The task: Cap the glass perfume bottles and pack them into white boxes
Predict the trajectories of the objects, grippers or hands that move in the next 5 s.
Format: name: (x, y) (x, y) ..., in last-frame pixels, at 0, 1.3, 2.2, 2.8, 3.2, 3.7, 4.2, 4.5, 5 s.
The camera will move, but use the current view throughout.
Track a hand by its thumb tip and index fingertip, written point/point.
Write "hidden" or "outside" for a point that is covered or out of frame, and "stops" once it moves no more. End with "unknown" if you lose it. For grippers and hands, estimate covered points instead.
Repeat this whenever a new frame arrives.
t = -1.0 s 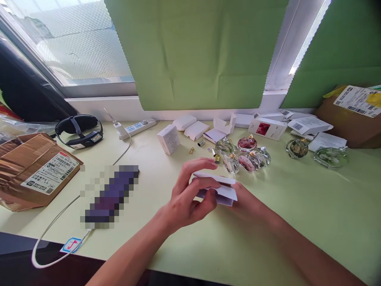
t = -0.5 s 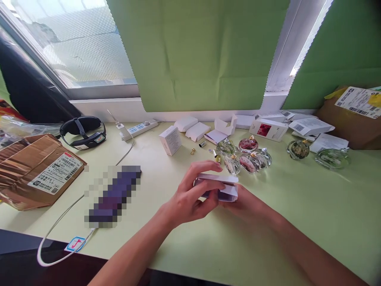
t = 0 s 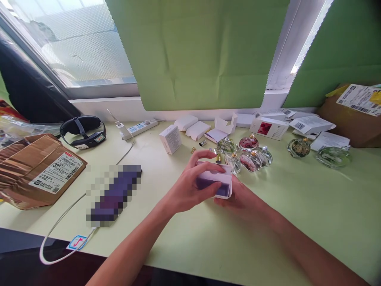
white perfume box with purple lining: (215, 183) (220, 181) (223, 177) (228, 182) (226, 184) (224, 187) (226, 191) (227, 191) (226, 194)
left hand: (218, 183)/(223, 174) (220, 185)/(220, 185) (214, 170)/(213, 174) (209, 176)/(223, 175) (209, 180)/(222, 178) (204, 181)/(217, 182) (207, 184)/(211, 187) (205, 183)/(212, 189) (202, 188)/(209, 195)
right hand: (215, 200)/(211, 186) (226, 179)/(217, 169) (225, 183)/(219, 166) (220, 192)/(216, 171) (217, 199)/(212, 181) (218, 198)/(211, 180) (222, 201)/(210, 182) (221, 201)/(210, 181) (220, 206)/(211, 185)

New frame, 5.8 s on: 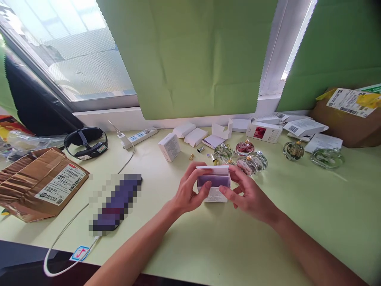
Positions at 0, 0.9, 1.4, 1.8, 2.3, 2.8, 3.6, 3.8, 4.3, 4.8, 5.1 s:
white perfume box with purple lining: (214, 184) (192, 167) (189, 163) (190, 160) (174, 181) (192, 175) (198, 180) (198, 177) (203, 175) (203, 180) (209, 183)
round clear glass perfume bottle: (229, 162) (230, 169) (226, 170) (224, 172) (226, 170) (227, 168) (230, 167) (231, 165) (234, 164) (229, 170) (230, 170)
left hand: (210, 183)/(213, 173) (186, 164)/(181, 154) (182, 156)/(178, 147) (190, 162)/(178, 145) (176, 161)/(180, 162) (181, 173)/(186, 157) (191, 179)/(199, 166) (190, 179)/(197, 163) (195, 183)/(198, 170) (200, 188)/(198, 171) (203, 192)/(201, 172)
right hand: (222, 188)/(219, 170) (229, 174)/(234, 160) (232, 167)/(235, 156) (232, 169)/(232, 156) (235, 168)/(235, 155) (233, 168)/(236, 157) (237, 166)/(241, 156) (240, 165)/(244, 155) (241, 164)/(246, 154) (232, 171)/(230, 161) (232, 172)/(231, 164)

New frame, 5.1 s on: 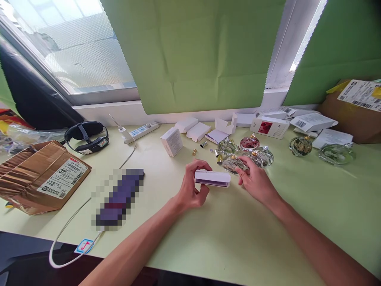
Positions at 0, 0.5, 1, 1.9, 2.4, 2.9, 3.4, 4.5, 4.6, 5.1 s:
white perfume box with purple lining: (213, 179) (213, 180) (217, 174) (219, 177) (219, 181) (218, 181) (218, 180) (184, 149) (187, 155) (201, 154)
round clear glass perfume bottle: (234, 165) (231, 163) (231, 163) (231, 163) (231, 163) (231, 163) (231, 163) (227, 169) (224, 172) (223, 173)
left hand: (206, 187)/(205, 167) (208, 188)/(201, 167) (205, 174)/(210, 165) (209, 177)/(216, 176) (210, 178)/(220, 178) (213, 181)/(219, 179) (206, 178)/(219, 176) (183, 151)/(182, 151) (187, 153)/(186, 152) (201, 161)/(196, 144)
right hand: (236, 167)/(235, 159) (223, 201)/(217, 171) (220, 189)/(217, 183) (224, 189)/(215, 176) (225, 192)/(213, 179) unknown

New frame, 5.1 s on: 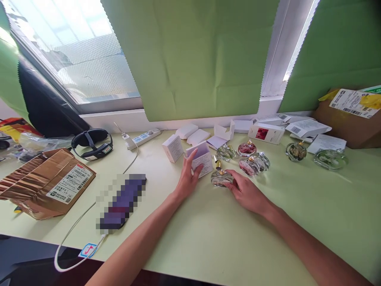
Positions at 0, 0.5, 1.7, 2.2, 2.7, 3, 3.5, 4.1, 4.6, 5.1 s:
white perfume box with purple lining: (201, 160) (208, 150) stops
small gold spray nozzle: (193, 159) (193, 159) (192, 153) (212, 164) (216, 170) (217, 170) (219, 169) (220, 171) (220, 171) (226, 165)
left hand: (201, 166)/(196, 150) (194, 158)/(190, 142) (193, 155)/(195, 150) (211, 169)/(214, 164) (214, 174)/(219, 169) (216, 175)/(223, 170) (218, 175)/(222, 164) (222, 178)/(224, 164) (224, 181)/(223, 163) (222, 182)/(221, 163)
right hand: (227, 181)/(223, 172) (226, 181)/(223, 172) (226, 182)/(222, 173) (225, 181)/(223, 172) (224, 182)/(222, 173) (221, 187)/(218, 171) (225, 184)/(220, 166) (228, 182)/(218, 167) (228, 182)/(218, 167) (235, 175)/(225, 161)

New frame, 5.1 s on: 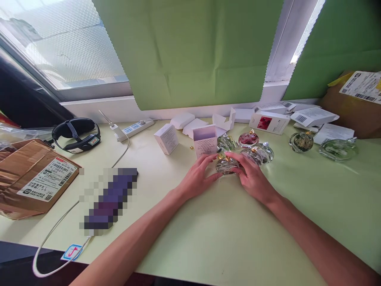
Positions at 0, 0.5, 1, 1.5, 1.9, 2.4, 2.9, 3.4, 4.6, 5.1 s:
round clear glass perfume bottle: (226, 166) (227, 166) (227, 165) (227, 166) (227, 166) (222, 169) (219, 171) (218, 171) (223, 169) (219, 171)
tall gold bottle cap: (220, 157) (220, 157) (216, 162) (213, 165) (212, 165) (218, 158) (218, 160) (215, 157) (204, 165) (204, 165)
small gold spray nozzle: (227, 157) (229, 159) hidden hidden hidden hidden hidden hidden (194, 174) (206, 166)
left hand: (221, 175)/(220, 155) (221, 175)/(220, 156) (211, 174)/(221, 160) (208, 172)/(219, 162) (211, 168)/(216, 162) (213, 164)/(216, 153) (212, 164)/(220, 154) (209, 160)/(215, 152) (195, 178)/(195, 173) (207, 170)/(206, 167)
right hand: (235, 168)/(225, 153) (235, 168)/(225, 154) (235, 167)/(225, 153) (235, 166)/(224, 154) (232, 168)/(233, 146) (226, 173)/(226, 149) (224, 176)/(221, 152) (223, 176)/(223, 150) (227, 173)/(228, 149) (224, 177)/(223, 152)

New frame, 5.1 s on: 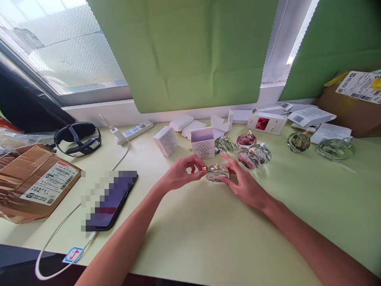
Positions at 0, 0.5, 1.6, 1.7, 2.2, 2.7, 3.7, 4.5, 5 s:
small gold spray nozzle: (204, 168) (208, 166) (213, 165) (213, 165) (213, 163) (215, 166) hidden hidden hidden
left hand: (205, 172)/(204, 169) (210, 170)/(207, 166) (212, 169)/(215, 164) (213, 169)/(216, 164) (212, 167)/(215, 162) (216, 169)/(216, 166) stops
right hand: (222, 178)/(221, 154) (222, 177)/(221, 153) (222, 179)/(215, 160) (222, 179)/(215, 160) (221, 181)/(220, 154) (222, 179)/(214, 162) (222, 180)/(212, 166) stops

